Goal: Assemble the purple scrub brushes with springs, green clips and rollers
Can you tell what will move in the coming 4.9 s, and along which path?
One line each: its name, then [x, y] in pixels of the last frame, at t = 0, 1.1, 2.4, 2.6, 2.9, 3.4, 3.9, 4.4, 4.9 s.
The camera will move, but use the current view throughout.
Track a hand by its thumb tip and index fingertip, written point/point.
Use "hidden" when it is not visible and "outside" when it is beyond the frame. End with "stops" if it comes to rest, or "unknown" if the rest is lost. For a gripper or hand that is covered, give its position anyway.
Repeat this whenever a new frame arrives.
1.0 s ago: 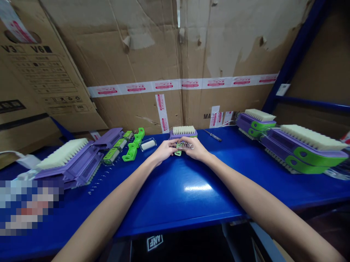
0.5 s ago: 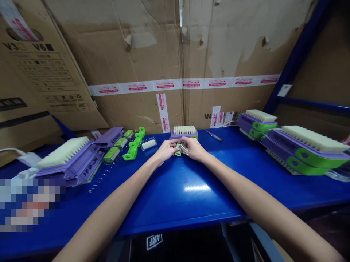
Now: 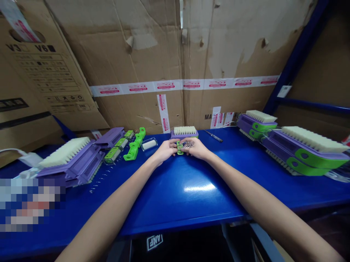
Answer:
metal coil spring: [188, 144] [187, 143] [188, 124] [175, 121] [176, 121] hidden hidden hidden hidden
green plastic clip: [179, 148] [179, 143] [175, 142] [171, 140] [172, 141] [170, 141] [168, 146] [178, 156] hidden
left hand: [180, 151]/[182, 140] [183, 154]/[181, 138] [181, 146]/[176, 134] [178, 143]/[169, 132] [180, 145]/[173, 133] [176, 142]/[165, 142] [174, 144]/[169, 146] [184, 155]/[176, 155] [180, 155]/[180, 155]
right hand: [181, 150]/[179, 145] [181, 147]/[178, 144] [180, 142]/[182, 140] [194, 131]/[197, 144] [194, 132]/[199, 143] [195, 135]/[194, 138] stops

